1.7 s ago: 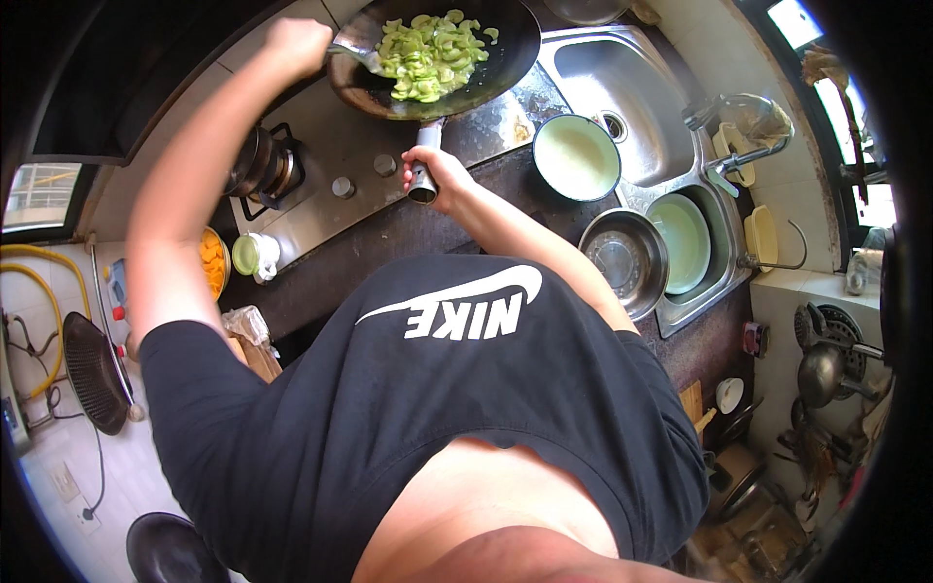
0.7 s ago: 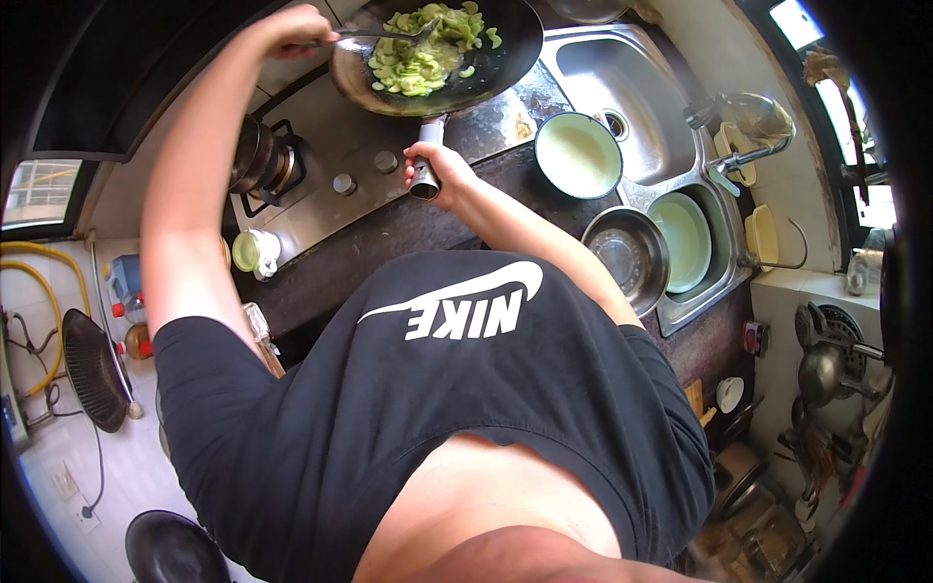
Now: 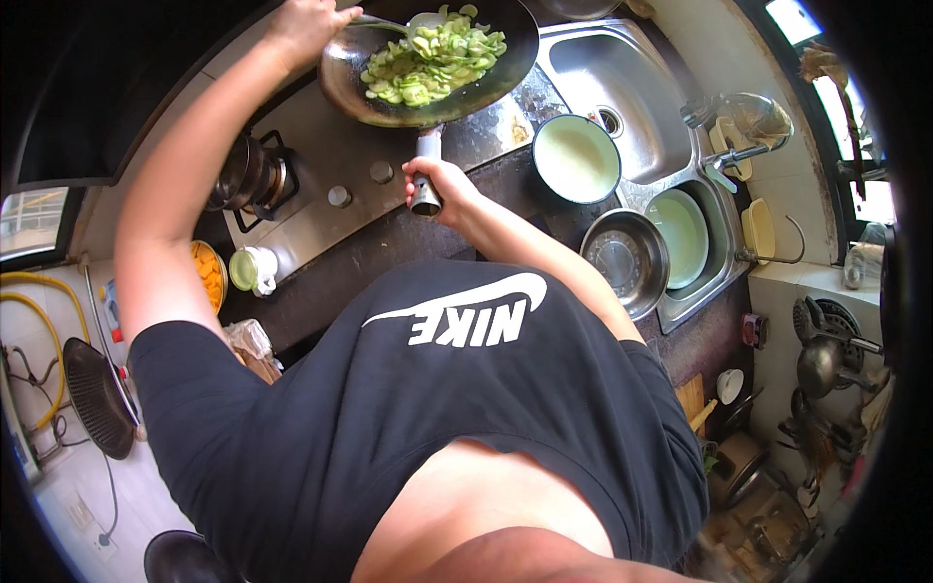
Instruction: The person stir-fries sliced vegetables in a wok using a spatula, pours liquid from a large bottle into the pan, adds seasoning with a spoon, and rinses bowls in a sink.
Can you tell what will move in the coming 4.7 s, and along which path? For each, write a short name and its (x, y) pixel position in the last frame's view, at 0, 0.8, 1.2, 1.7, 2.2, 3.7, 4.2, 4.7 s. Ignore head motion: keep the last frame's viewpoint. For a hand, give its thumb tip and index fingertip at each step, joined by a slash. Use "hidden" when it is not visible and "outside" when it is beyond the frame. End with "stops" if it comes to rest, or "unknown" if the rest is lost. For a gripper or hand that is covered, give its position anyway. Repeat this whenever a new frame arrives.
metal spatula: (388, 25) (342, 45) (346, 56) (395, 66) (373, 46) (345, 66) (337, 69) (372, 45)
left hand: (327, 23)/(350, 12) (303, 49)/(294, 58) (313, 55)/(316, 51) (351, 45)/(354, 36) (337, 56)/(330, 74) (313, 75)/(313, 97) (289, 86)/(280, 99) (318, 53)/(320, 48)
right hand: (408, 168)/(411, 173) (405, 163)/(407, 169) (405, 161)/(407, 167) (407, 163)/(411, 167) (403, 165)/(407, 170) (473, 155)/(480, 159) (458, 156)/(466, 159) (455, 159)/(456, 162)

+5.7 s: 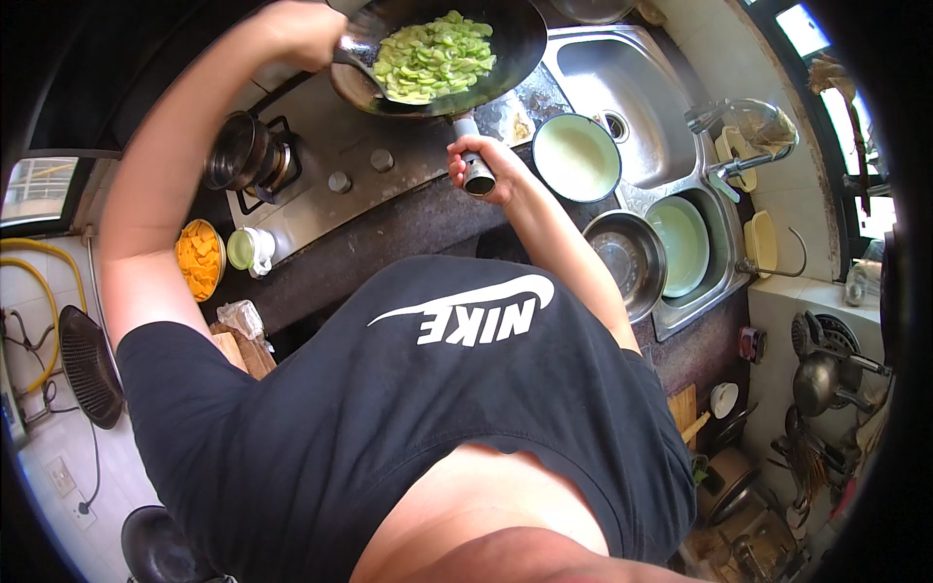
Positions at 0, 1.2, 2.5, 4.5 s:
metal spatula: (364, 70) (358, 46) (398, 61) (396, 107)
pale enamel bowl with dark rim: (576, 157) (576, 157) (576, 157) (691, 41)
left hand: (314, 55)/(333, 50) (314, 28)/(340, 19) (361, 72)/(351, 91) (365, 147)/(359, 138)
right hand: (453, 147)/(461, 152) (450, 146)/(459, 150) (449, 136)/(447, 148) (728, 50)/(726, 41)

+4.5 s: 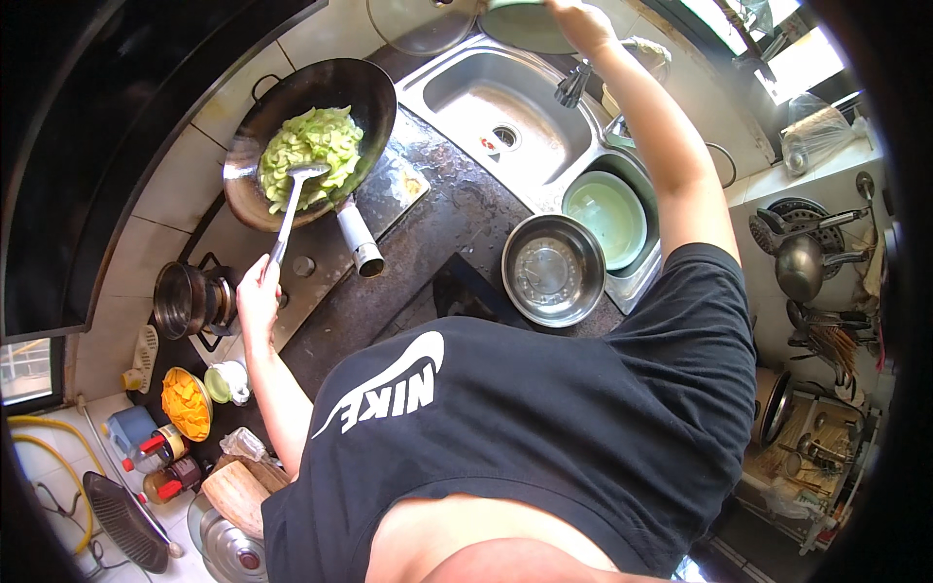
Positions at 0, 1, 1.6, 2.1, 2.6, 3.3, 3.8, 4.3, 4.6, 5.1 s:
metal spatula: (289, 219) (289, 225) (287, 222) (285, 223) (271, 234) (210, 221) (248, 162) (256, 150) (223, 217) (227, 174)
pale enamel bowl with dark rim: (528, 23) (530, 40) (516, 86) (468, 165) (466, 183) (460, 191) stops
left hand: (276, 265)/(270, 257) (280, 262)/(271, 256) (279, 263)/(270, 254) (270, 265)/(269, 257) (256, 269)/(264, 263) (157, 207)/(158, 205) (198, 174)/(206, 162) (211, 173)/(228, 148) (175, 211)/(183, 204) (177, 207)/(183, 204)
right hand: (563, 13)/(557, 5) (575, 43)/(568, 17) (575, 68)/(562, 41) (492, 188)/(491, 184) (487, 198)/(486, 203) (340, 224)/(345, 236) (342, 238)/(345, 241) (344, 237)/(348, 240) (344, 232)/(346, 237) (336, 238)/(343, 240)

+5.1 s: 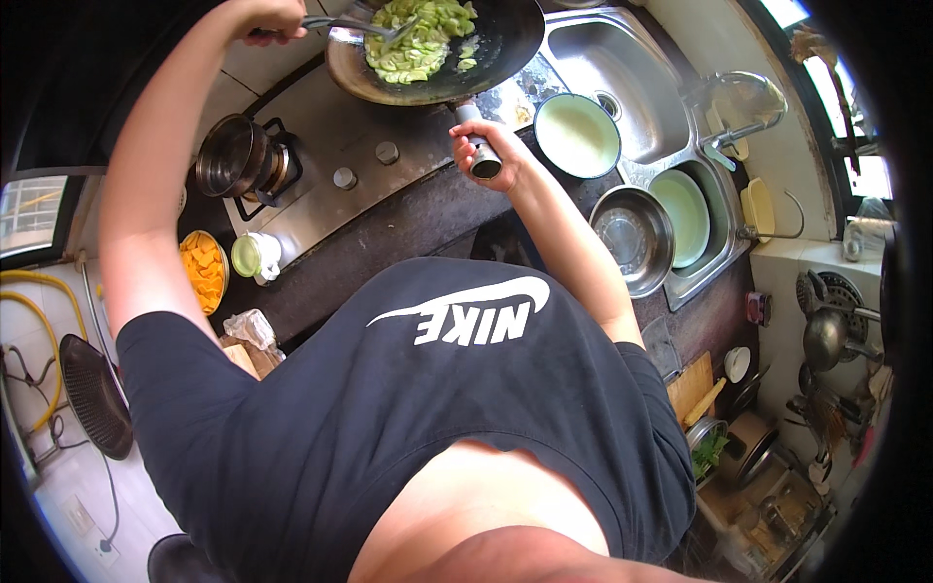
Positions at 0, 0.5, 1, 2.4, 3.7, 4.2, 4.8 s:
metal spatula: (357, 26) (386, 22) (403, 51) (415, 49) (387, 12) (451, 29) (349, 50)
left hand: (286, 41)/(291, 42) (344, 33)/(370, 14) (344, 50)/(358, 45) (373, 60)/(375, 52) (341, 19)/(366, 6) (406, 10)/(417, 5) (302, 51)/(292, 70)

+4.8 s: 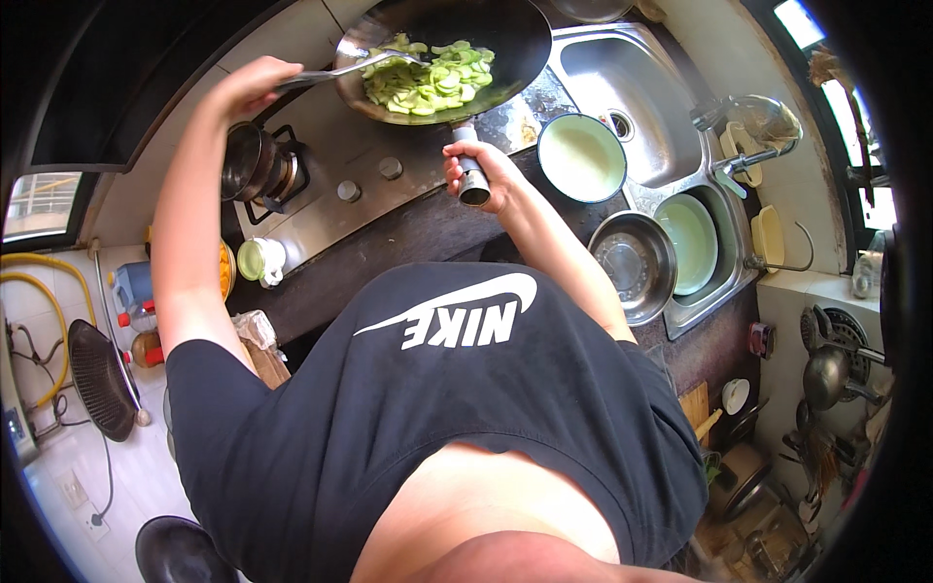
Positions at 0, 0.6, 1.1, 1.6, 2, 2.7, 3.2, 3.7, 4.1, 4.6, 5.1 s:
metal spatula: (350, 69) (404, 55) (363, 81) (382, 94) (393, 88) (385, 104) (444, 67) (385, 62) (362, 102) (423, 75) (382, 68)
left hand: (304, 68)/(294, 87) (373, 59)/(366, 78) (328, 88)/(314, 108) (348, 104)/(339, 123) (360, 104)/(355, 125) (365, 169)/(356, 158) (398, 79)/(399, 60) (351, 75)/(342, 89) (314, 109)/(294, 130) (388, 87)/(381, 104) (352, 78)/(345, 93)
right hand: (451, 149)/(459, 155) (432, 157)/(435, 159) (429, 159)/(433, 164) (433, 159)/(438, 164) (430, 159)/(436, 163) stops

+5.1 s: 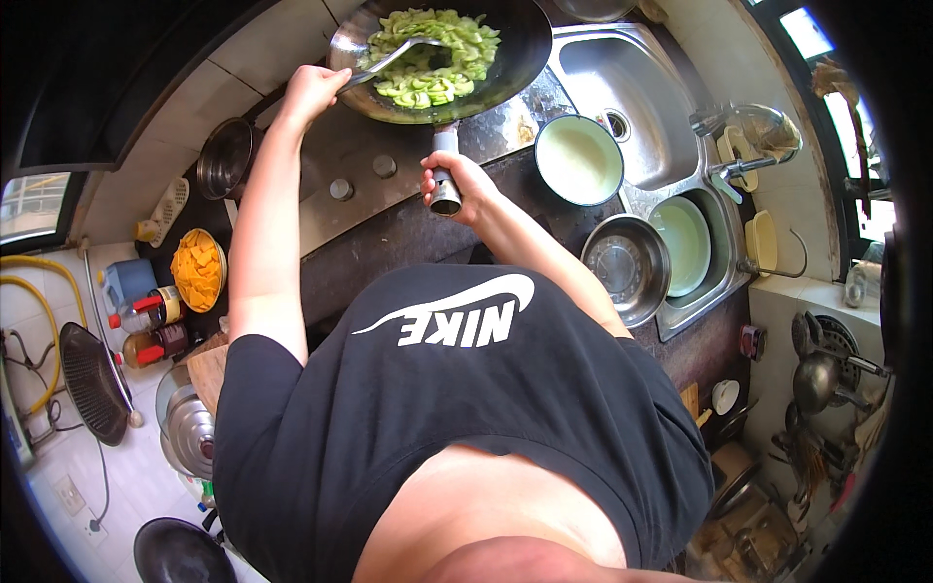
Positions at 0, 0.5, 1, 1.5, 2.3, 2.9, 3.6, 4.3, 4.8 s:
metal spatula: (382, 63) (368, 85) (398, 56) (399, 34) (381, 46) (378, 34) (379, 51) (428, 59) (381, 40)
left hand: (351, 73)/(343, 87) (331, 96)/(324, 103) (336, 46)/(337, 30) (340, 32)/(333, 31) (327, 35)/(332, 30) (313, 40)/(315, 35) (315, 27)/(346, 19) (375, 32)/(398, 19) (347, 42)/(338, 54)

